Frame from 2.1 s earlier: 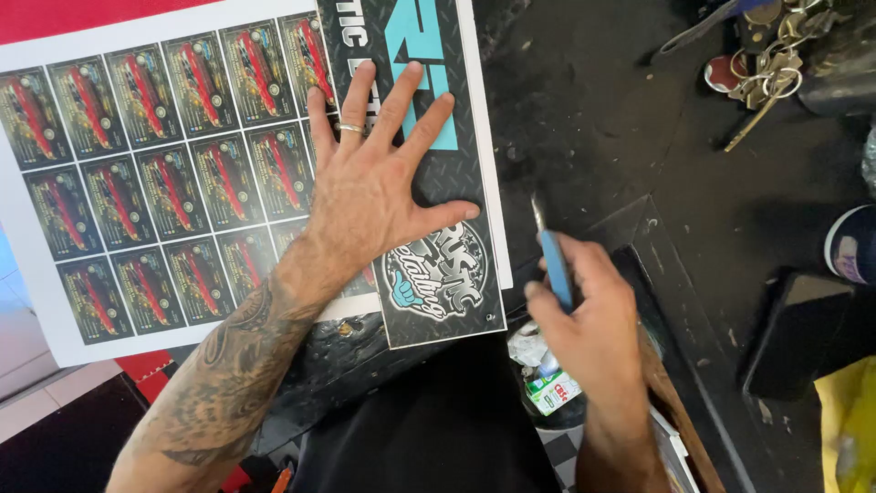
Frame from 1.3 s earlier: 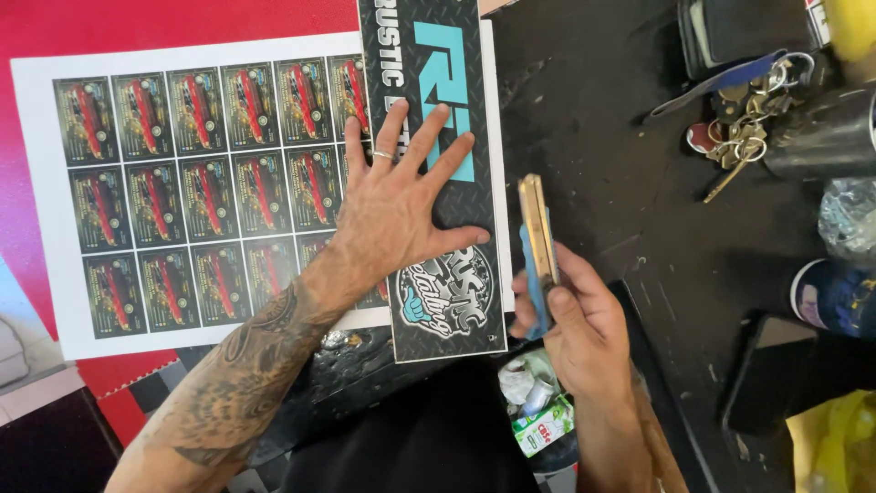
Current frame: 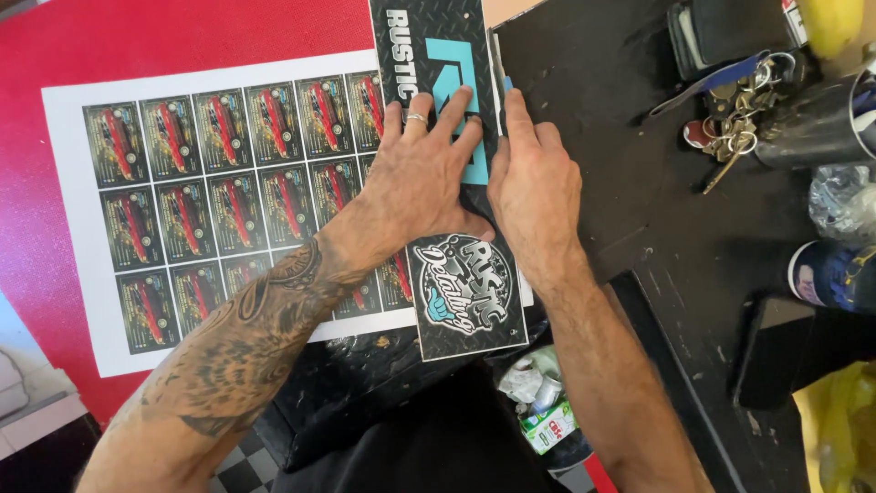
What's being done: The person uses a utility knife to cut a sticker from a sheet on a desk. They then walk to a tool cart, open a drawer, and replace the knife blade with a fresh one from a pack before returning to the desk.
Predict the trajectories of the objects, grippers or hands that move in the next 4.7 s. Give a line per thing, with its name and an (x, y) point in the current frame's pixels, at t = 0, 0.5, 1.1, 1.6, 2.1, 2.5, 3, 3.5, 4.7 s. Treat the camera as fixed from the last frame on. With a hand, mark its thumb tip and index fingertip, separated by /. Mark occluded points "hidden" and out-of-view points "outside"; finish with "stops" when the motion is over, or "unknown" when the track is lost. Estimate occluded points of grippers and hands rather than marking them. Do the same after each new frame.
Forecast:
blue utility knife: (506, 86) (523, 144) (563, 284) (582, 384) (657, 389) (563, 302) (584, 286) (544, 296) (537, 62)
right hand: (502, 143)/(516, 92) (514, 193)/(523, 140) (531, 304)/(539, 255) (544, 411)/(554, 365) (576, 371)/(597, 331) (520, 292)/(550, 292) (523, 292)/(564, 278) (505, 295)/(538, 285) (499, 123)/(512, 68)

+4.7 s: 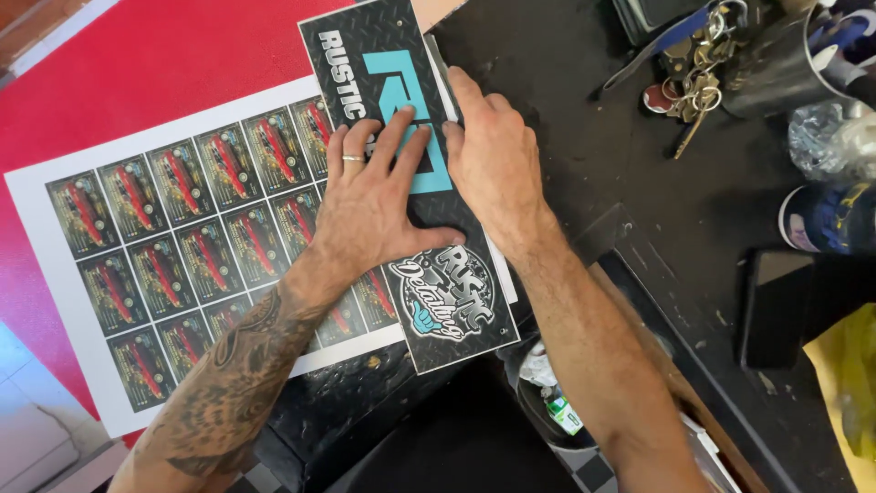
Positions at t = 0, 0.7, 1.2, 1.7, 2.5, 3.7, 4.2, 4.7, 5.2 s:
blue utility knife: (443, 75) (447, 73) (448, 112) (403, 140) (355, 218) stops
black Rustic Detailing sign: (411, 188) (411, 188) (396, 199) (401, 198) (391, 196) (403, 190) (406, 179) stops
sheet of red car stickers: (256, 237) (256, 237) (256, 237) (256, 237) (256, 237) (253, 248) (254, 243) (231, 241) (241, 242)
left hand: (468, 243)/(421, 130) (465, 243)/(417, 132) (418, 191)/(381, 151) (405, 184)/(375, 146) (396, 180)/(367, 140) (388, 181)/(362, 132) (385, 181)/(354, 129) (384, 176)/(357, 124) (394, 178)/(363, 125)
right hand: (451, 125)/(453, 68) (456, 126)/(463, 67) (458, 187)/(472, 148) (478, 204)/(480, 165) (434, 193)/(482, 156) (417, 69)/(404, 29) (436, 25)/(433, 29) (401, 68)/(400, 36) (437, 119)/(438, 95)

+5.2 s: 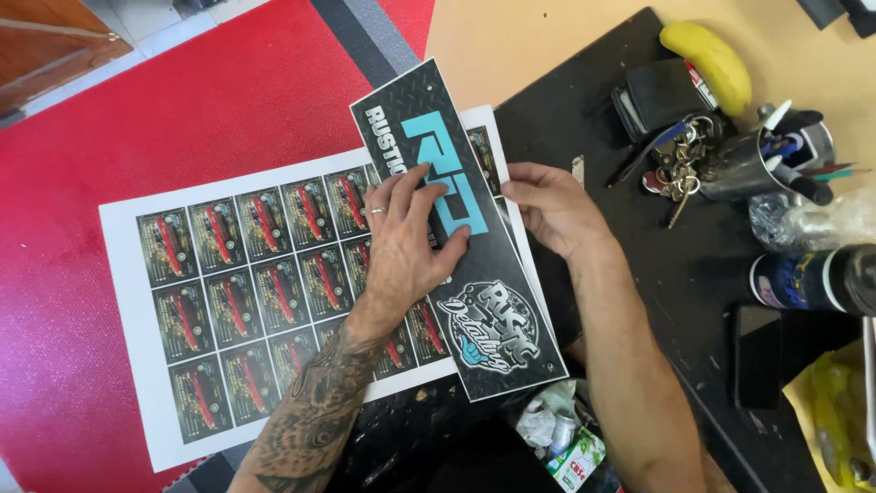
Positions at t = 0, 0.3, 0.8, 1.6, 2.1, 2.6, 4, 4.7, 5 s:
blue utility knife: (579, 175) (579, 175) (579, 175) (579, 175) (579, 175) (588, 217) (614, 231) (610, 224) (610, 224)
left hand: (465, 232)/(445, 189) (475, 238)/(456, 191) (474, 244)/(455, 194) (480, 254)/(464, 195) (487, 264)/(475, 195) (516, 265)/(480, 194) (523, 246)/(483, 172) (527, 259)/(484, 176) (525, 259)/(484, 177)
right hand: (499, 188)/(496, 170) (503, 204)/(499, 177) (486, 174)/(490, 164) (496, 190)/(499, 178) (545, 205)/(555, 183) (571, 241)/(598, 211) (589, 256)/(614, 256) (589, 254)/(626, 229) (588, 255)/(626, 228)

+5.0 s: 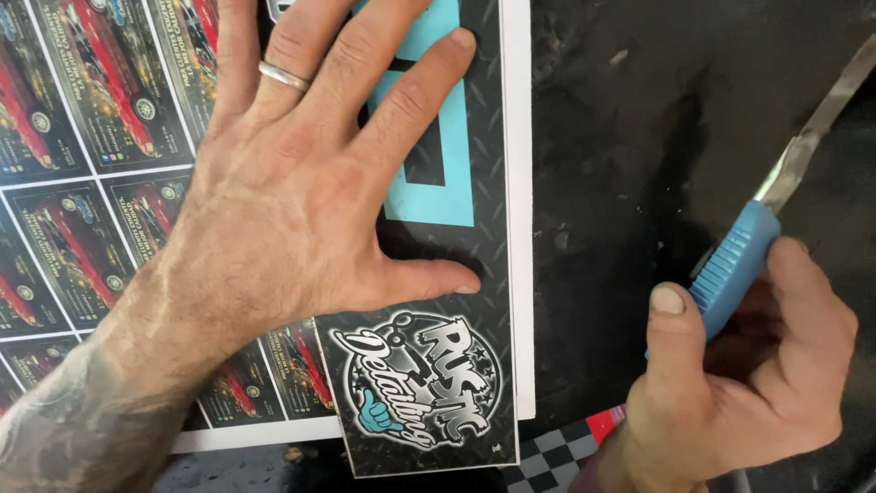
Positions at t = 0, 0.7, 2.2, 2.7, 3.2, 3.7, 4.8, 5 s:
blue utility knife: (750, 233) (743, 233) outside outside outside (508, 147) (511, 247) (507, 258)
left hand: (505, 293)/(450, 45) (496, 291)/(446, 47) (473, 315)/(453, 19) (471, 314)/(456, 22) (472, 317)/(455, 19) (473, 319)/(458, 27) stops
right hand: (661, 286)/(788, 253) (659, 283)/(781, 250) (538, 119)/outside (529, 119)/outside (520, 138)/outside (529, 264)/(530, 149) (518, 350)/(527, 261) (514, 356)/(525, 270)

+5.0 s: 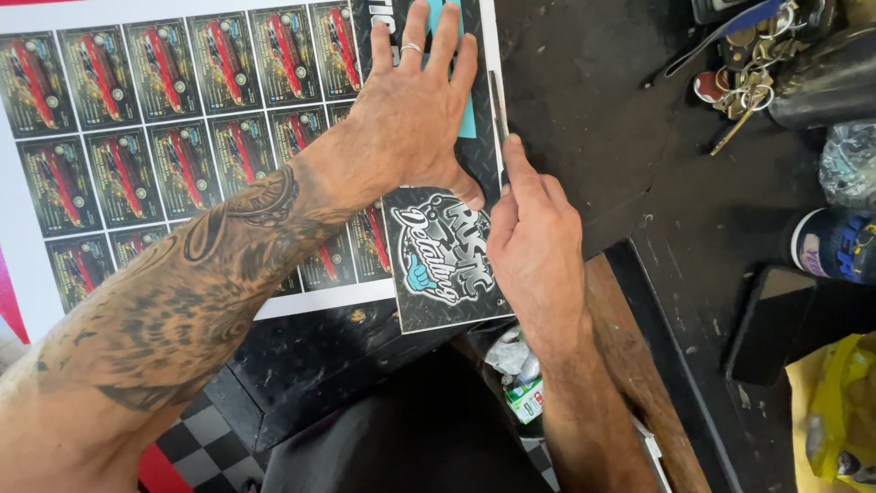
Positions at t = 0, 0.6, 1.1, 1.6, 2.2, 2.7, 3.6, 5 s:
blue utility knife: (502, 140) (508, 173) (513, 242) (531, 328) (602, 207) (576, 148) stops
white paper strip: hidden hidden hidden hidden hidden (496, 126) (495, 134) (503, 145)
left hand: (483, 210)/(470, 34) (483, 208)/(468, 34) (482, 211)/(470, 29) (477, 208)/(471, 35) (491, 206)/(468, 35) (464, 172)/(468, 59) (451, 124)/(422, 39) (446, 128)/(417, 31)
right hand: (510, 194)/(512, 139) (516, 228)/(517, 175) (526, 298)/(522, 246) (537, 388)/(534, 334) (589, 254)/(599, 206) (515, 254)/(529, 232) (492, 274)/(508, 269) (499, 197)/(496, 177)

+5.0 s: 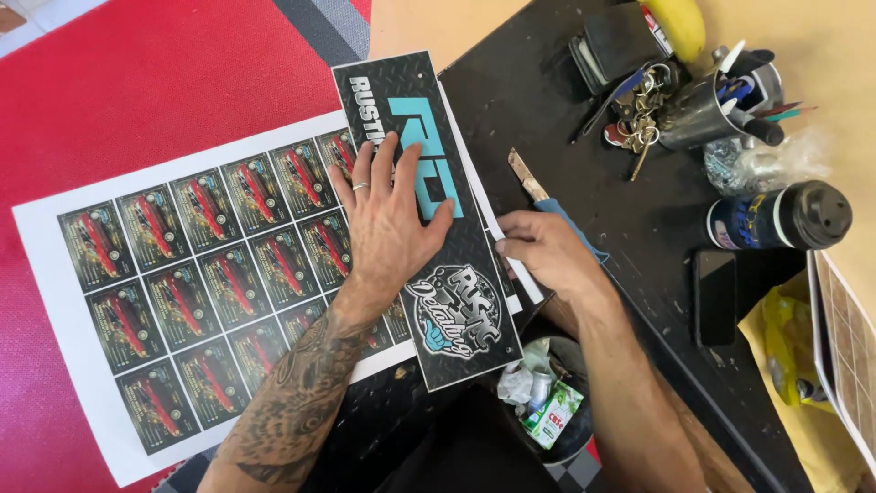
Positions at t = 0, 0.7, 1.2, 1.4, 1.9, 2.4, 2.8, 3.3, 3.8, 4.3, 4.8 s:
blue utility knife: (546, 205) (546, 205) (546, 205) (546, 205) (546, 205) (546, 205) (546, 205) (546, 205) (546, 205) (570, 185) (494, 133)
black Rustic Detailing sign: (427, 220) (428, 224) (427, 220) (427, 217) (427, 217) (427, 217) (427, 217) (427, 217) (427, 217) (432, 204) (424, 199)
white paper strip: (489, 208) (488, 197) (485, 195) (484, 193) (484, 197) (500, 199) (504, 195) (519, 176) (649, 298) hidden hidden
left hand: (448, 206)/(416, 146) (437, 210)/(419, 149) (433, 208)/(412, 147) (439, 206)/(413, 146) (437, 207)/(411, 147) (437, 205)/(408, 146) (438, 207)/(408, 148) (437, 206)/(409, 145) (446, 205)/(419, 145) (472, 206)/(450, 156) (469, 194)/(441, 152)
right hand: (496, 248)/(488, 233) (465, 160)/(473, 165) (448, 124)/(463, 121) (442, 113)/(448, 112) (444, 122)/(453, 116) (452, 132)/(443, 113) (441, 113)/(443, 109) (454, 93)/(453, 89) (695, 259)/(701, 256) (553, 241)/(572, 200) (493, 186)/(486, 153)

